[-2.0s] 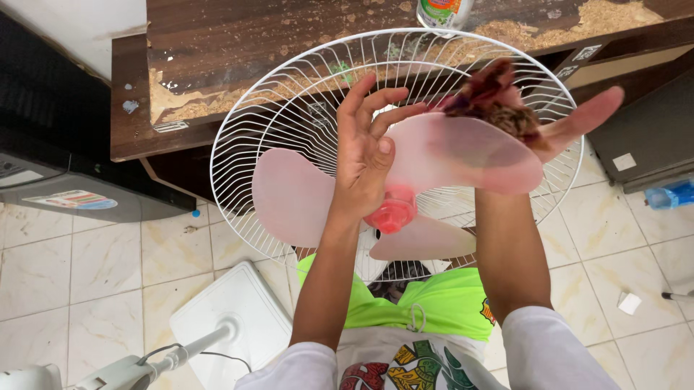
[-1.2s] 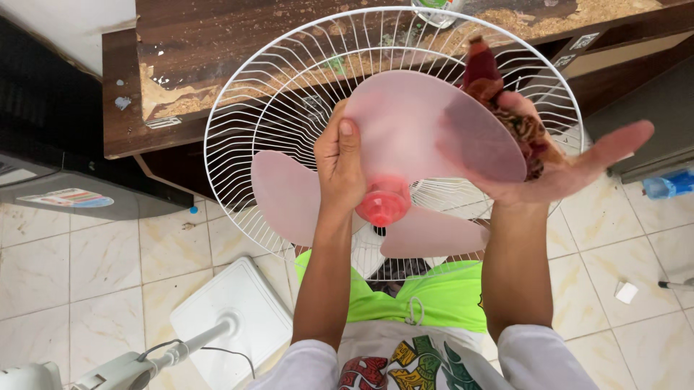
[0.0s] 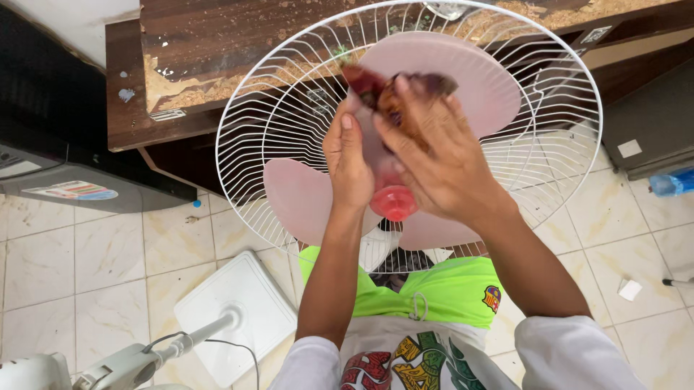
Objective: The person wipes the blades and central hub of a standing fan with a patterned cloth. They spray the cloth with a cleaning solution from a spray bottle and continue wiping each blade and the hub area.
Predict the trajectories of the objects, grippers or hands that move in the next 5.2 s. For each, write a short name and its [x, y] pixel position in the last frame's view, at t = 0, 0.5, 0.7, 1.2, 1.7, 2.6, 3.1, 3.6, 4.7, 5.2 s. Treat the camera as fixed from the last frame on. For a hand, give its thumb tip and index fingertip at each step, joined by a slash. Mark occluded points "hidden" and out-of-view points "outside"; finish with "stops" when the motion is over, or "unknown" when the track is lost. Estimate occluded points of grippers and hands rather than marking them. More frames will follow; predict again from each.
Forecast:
patterned red-brown cloth: [396, 95] [401, 78] [387, 141] [398, 125] [383, 147] [437, 54] [432, 87] [445, 113] [425, 146] [417, 145]
left hand: [342, 110]/[362, 81] [353, 109]/[369, 83] [334, 103]/[367, 79] [334, 97]/[365, 82] [326, 106]/[360, 84] [371, 92]/[399, 124] [372, 89]/[394, 125] [361, 91]/[409, 97] [353, 92]/[414, 99] [353, 90]/[418, 99]
right hand: [398, 161]/[385, 122] [424, 124]/[413, 83] [411, 178]/[379, 157] [423, 172]/[395, 146] [412, 181]/[378, 164] [440, 114]/[435, 70] [447, 111]/[437, 89] [450, 133]/[446, 115] [440, 169]/[428, 153] [425, 161]/[421, 150]

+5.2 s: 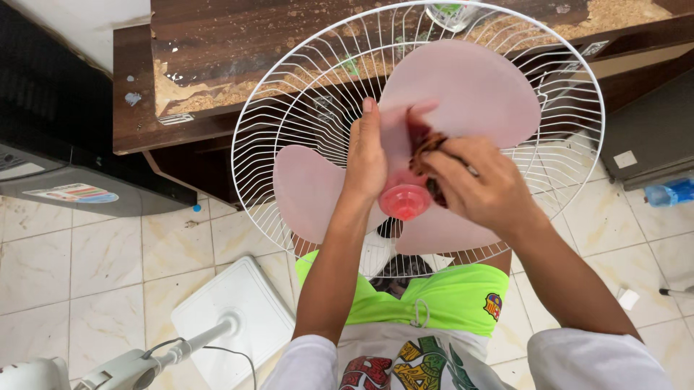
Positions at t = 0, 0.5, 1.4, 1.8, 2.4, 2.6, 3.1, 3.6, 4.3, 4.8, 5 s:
patterned red-brown cloth: [427, 149] [405, 132] [464, 82] [414, 136] [422, 140] [478, 58] [452, 142] [505, 185] [426, 104] [398, 96] [413, 133]
left hand: [365, 97]/[428, 105] [364, 105]/[406, 115] [360, 117]/[385, 127] [362, 112]/[403, 122] [348, 105]/[398, 115] [354, 108]/[414, 126] [366, 101]/[404, 122] [398, 170]/[397, 144] [370, 129]/[373, 96] [368, 126]/[365, 86] [367, 116]/[373, 79]
right hand: [435, 166]/[431, 154] [398, 164]/[399, 145] [451, 94]/[467, 68] [418, 159]/[412, 146] [435, 180]/[410, 159] [472, 101]/[471, 67] [460, 178]/[443, 157] [507, 205]/[513, 180] [420, 144]/[423, 117] [401, 134]/[399, 112] [423, 164]/[410, 146]

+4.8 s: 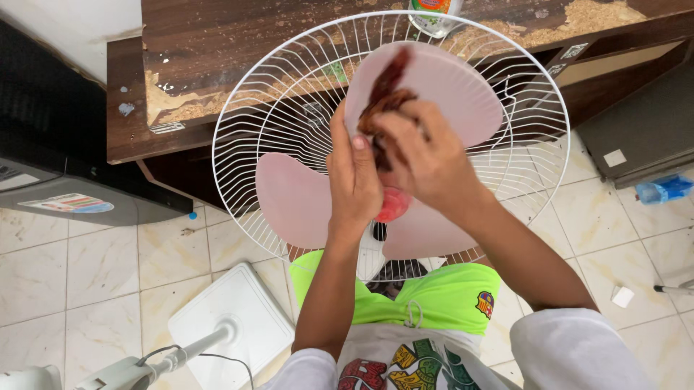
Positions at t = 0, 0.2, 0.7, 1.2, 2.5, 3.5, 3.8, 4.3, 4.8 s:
patterned red-brown cloth: [385, 105] [399, 140] [391, 144] [384, 117] [442, 113] [435, 118] [457, 102] [447, 114] [465, 103]
left hand: [356, 134]/[352, 95] [355, 124]/[360, 89] [363, 132]/[368, 86] [364, 133]/[365, 85] [392, 151]/[387, 99] [397, 157]/[391, 96] [404, 161]/[397, 94] [350, 162]/[382, 70] [352, 168]/[387, 73]
right hand: [389, 141]/[385, 121] [411, 170]/[397, 153] [402, 175]/[390, 159] [397, 148]/[390, 132] [437, 133]/[438, 114] [417, 159]/[424, 119] [454, 132]/[462, 101] [436, 132]/[435, 102] [460, 131]/[454, 107]

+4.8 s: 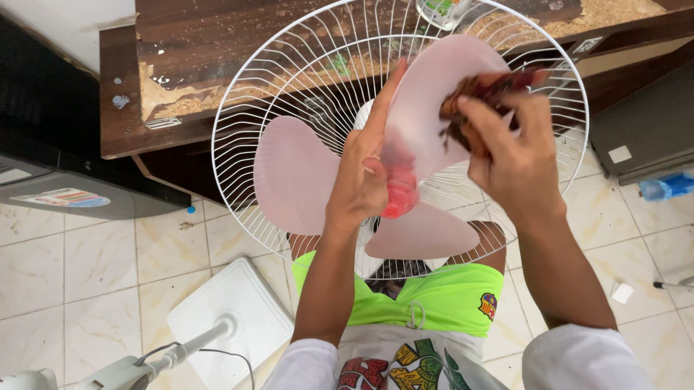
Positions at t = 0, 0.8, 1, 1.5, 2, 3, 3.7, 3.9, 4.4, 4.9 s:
patterned red-brown cloth: [477, 97] [429, 134] [458, 142] [458, 155] [456, 155] [437, 169] [437, 186] [434, 187] [439, 179] [499, 151]
left hand: [361, 165]/[396, 64] [393, 117]/[385, 65] [394, 119]/[386, 64] [395, 120]/[387, 63] [395, 116]/[385, 68] [382, 115]/[373, 69] [375, 128]/[371, 99] [380, 126]/[373, 96] [381, 127]/[374, 96] [375, 123]/[377, 104]
right hand: [471, 127]/[466, 101] [422, 167]/[413, 144] [456, 168]/[444, 147] [456, 187]/[446, 163] [455, 185]/[449, 158] [431, 189]/[411, 167] [437, 193]/[419, 160] [429, 188]/[416, 160] [425, 182]/[416, 169] [482, 162]/[504, 131]

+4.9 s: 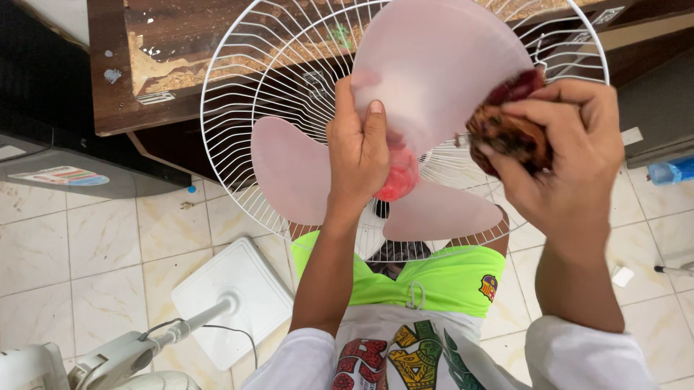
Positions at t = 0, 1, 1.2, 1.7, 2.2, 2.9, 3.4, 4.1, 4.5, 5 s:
patterned red-brown cloth: [510, 130] [430, 161] [403, 165] [427, 166] [422, 180] [418, 175] [420, 172] [410, 162] [422, 172] [432, 166]
left hand: [374, 100]/[376, 78] [379, 103]/[384, 91] [378, 98]/[386, 92] [366, 99]/[372, 90] [359, 105]/[365, 91] [364, 106]/[370, 94] [366, 106]/[373, 97] [374, 105]/[378, 93] [365, 104]/[370, 93] [333, 150]/[278, 132]
right hand: [491, 143]/[516, 108] [431, 172]/[425, 143] [407, 169]/[396, 143] [429, 187]/[404, 171] [431, 201]/[429, 201] [415, 190]/[409, 163] [432, 183]/[413, 161] [417, 179]/[396, 161] [434, 195]/[418, 171] [435, 185]/[431, 174]

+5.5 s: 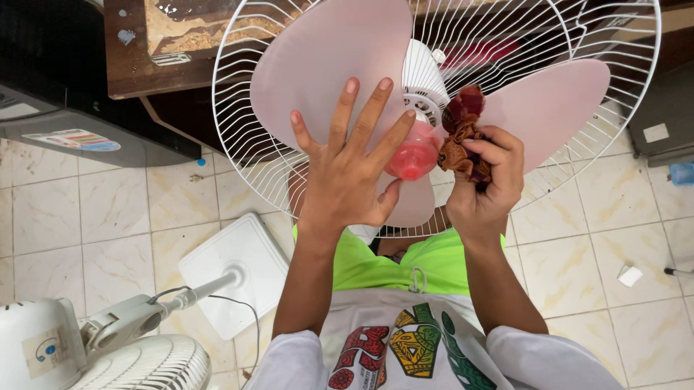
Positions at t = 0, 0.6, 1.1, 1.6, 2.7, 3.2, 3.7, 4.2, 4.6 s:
patterned red-brown cloth: [462, 141] [455, 152] [446, 160] [439, 166] [434, 151] [435, 142] [431, 139] [444, 141] [457, 148]
fan with pink blades and white wire guard: [411, 151] [411, 150] [404, 144] [397, 152] [402, 138] [397, 138] [395, 132] [404, 142] [409, 138]
left hand: [406, 178]/[414, 122] [416, 167]/[414, 132] [425, 163]/[387, 121] [419, 195]/[367, 138] [417, 142]/[419, 96] [421, 143]/[403, 91] [421, 141]/[382, 80] [426, 150]/[396, 105] [389, 166]/[297, 147]
right hand: [458, 156]/[465, 141] [457, 183]/[441, 157] [447, 184]/[444, 160] [440, 183]/[454, 163] [430, 174]/[419, 148] [426, 165]/[421, 144] [422, 148]/[429, 130] [432, 159]/[433, 141] [443, 161]/[449, 144]

